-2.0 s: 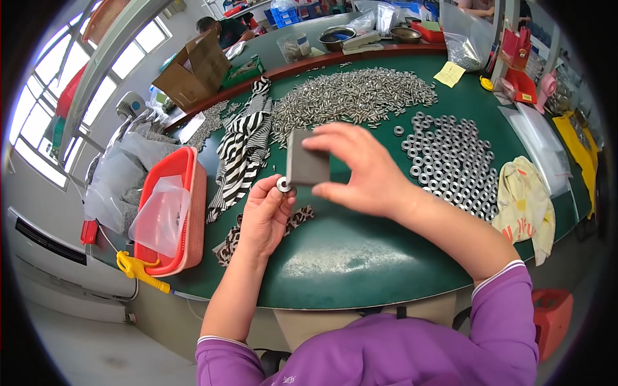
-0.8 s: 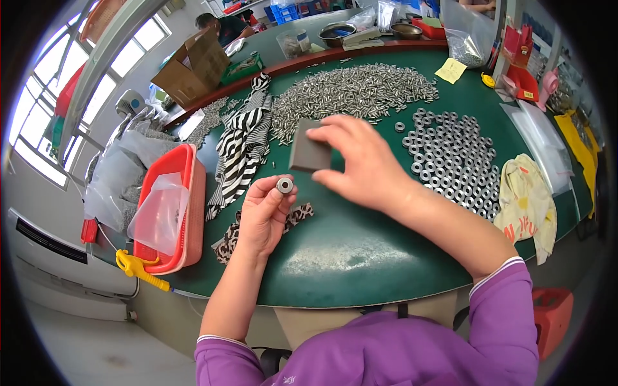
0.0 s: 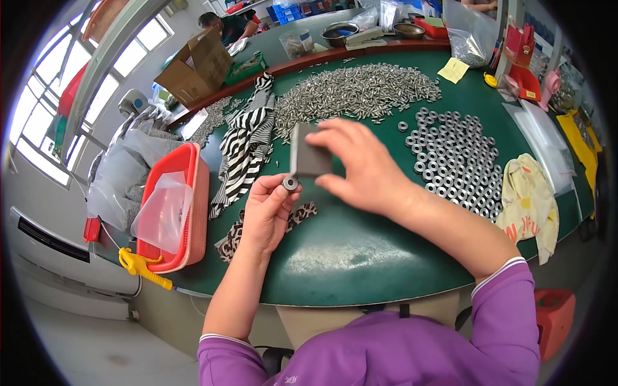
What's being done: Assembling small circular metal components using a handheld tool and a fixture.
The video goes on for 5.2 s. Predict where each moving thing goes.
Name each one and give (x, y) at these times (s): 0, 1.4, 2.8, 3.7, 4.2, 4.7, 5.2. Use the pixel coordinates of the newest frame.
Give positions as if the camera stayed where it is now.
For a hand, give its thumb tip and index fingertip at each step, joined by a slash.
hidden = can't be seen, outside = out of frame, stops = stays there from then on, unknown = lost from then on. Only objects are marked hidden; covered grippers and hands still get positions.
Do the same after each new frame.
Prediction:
gray sanding sponge block: (311, 151) (297, 182) (330, 136) (290, 196) (339, 133) (333, 145) (298, 182)
left hand: (283, 187)/(282, 176) (282, 186)/(275, 159) (279, 187)/(276, 158) (285, 186)/(281, 160) (289, 192)/(284, 162) (291, 186)/(290, 166) (293, 188)/(272, 156)
right hand: (329, 179)/(319, 143) (317, 210)/(299, 164) (332, 170)/(327, 130) (313, 209)/(299, 173) (343, 163)/(339, 129) (345, 167)/(338, 129) (314, 204)/(301, 162)

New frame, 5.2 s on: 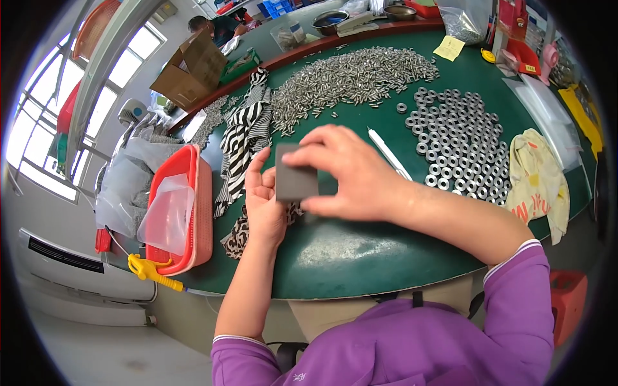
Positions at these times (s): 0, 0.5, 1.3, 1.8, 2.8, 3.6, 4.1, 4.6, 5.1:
gray sanding sponge block: (296, 173) (301, 165) (305, 154) (316, 133) (318, 131) (303, 155) (319, 127) (306, 146) (318, 121)
left hand: (293, 179)/(270, 148) (291, 180)/(262, 149) (288, 177)/(260, 150) (288, 179)/(286, 156) (290, 178)/(272, 149) (286, 177)/(270, 150) (281, 176)/(278, 158) (287, 176)/(273, 152) (283, 178)/(280, 162)
right hand: (315, 194)/(298, 152) (315, 196)/(301, 153) (320, 183)/(308, 141) (328, 156)/(321, 116) (327, 162)/(321, 123) (316, 186)/(306, 144) (329, 152)/(326, 113) (315, 184)/(304, 141) (326, 147)/(325, 106)

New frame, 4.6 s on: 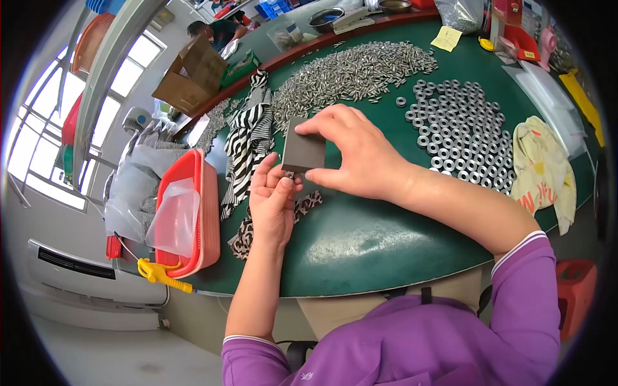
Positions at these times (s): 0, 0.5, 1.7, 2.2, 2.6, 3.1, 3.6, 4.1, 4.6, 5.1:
gray sanding sponge block: (303, 146) (314, 120) (305, 138) (293, 173) (294, 164) (305, 137) (290, 182) (294, 158) (305, 140) (288, 187)
left hand: (288, 176)/(274, 154) (284, 179)/(280, 163) (286, 181)/(281, 175) (284, 178)/(282, 171) (282, 178)/(277, 171) (281, 180)/(274, 170) (283, 178)/(279, 170) (280, 182)/(276, 174) (281, 182)/(275, 172) (280, 176)/(280, 167)
right hand: (315, 183)/(300, 141) (324, 145)/(320, 105) (314, 170)/(306, 132) (311, 198)/(295, 160) (312, 192)/(299, 150) (317, 161)/(311, 122) (307, 206)/(291, 164) (315, 181)/(304, 140) (319, 170)/(311, 130) (307, 213)/(289, 170)

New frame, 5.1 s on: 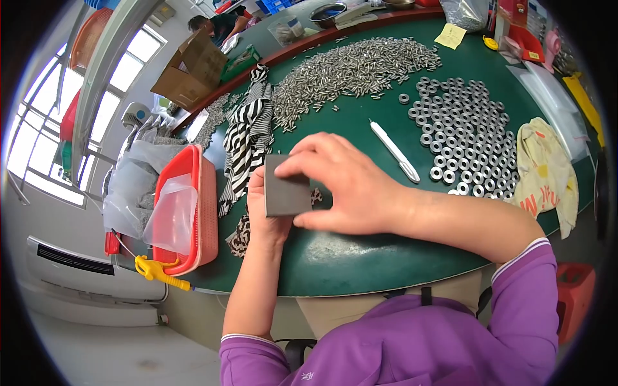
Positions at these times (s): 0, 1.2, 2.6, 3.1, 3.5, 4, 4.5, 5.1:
gray sanding sponge block: (288, 185) (292, 155) (290, 164) (307, 126) (280, 189) (290, 159) (306, 129) (299, 147)
right hand: (307, 212)/(289, 168) (311, 187)/(301, 140) (305, 205)/(291, 164) (321, 153)/(317, 114) (303, 212)/(287, 173) (307, 186)/(300, 149) (320, 157)/(316, 117) (316, 171)/(309, 134)

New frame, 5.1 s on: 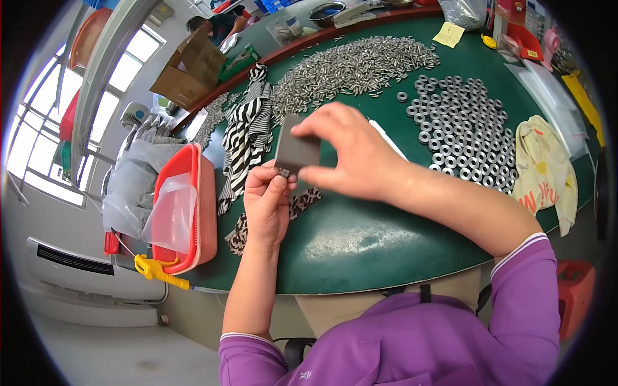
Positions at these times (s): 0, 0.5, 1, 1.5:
gray sanding sponge block: (297, 145) (303, 143) (285, 178) (306, 119)
left hand: (281, 178)/(275, 172) (282, 176)/(271, 152) (274, 177)/(271, 160) (289, 177)/(280, 161)
right hand: (315, 168)/(308, 132) (320, 168)/(309, 132) (306, 197)/(292, 153) (316, 130)/(311, 105)

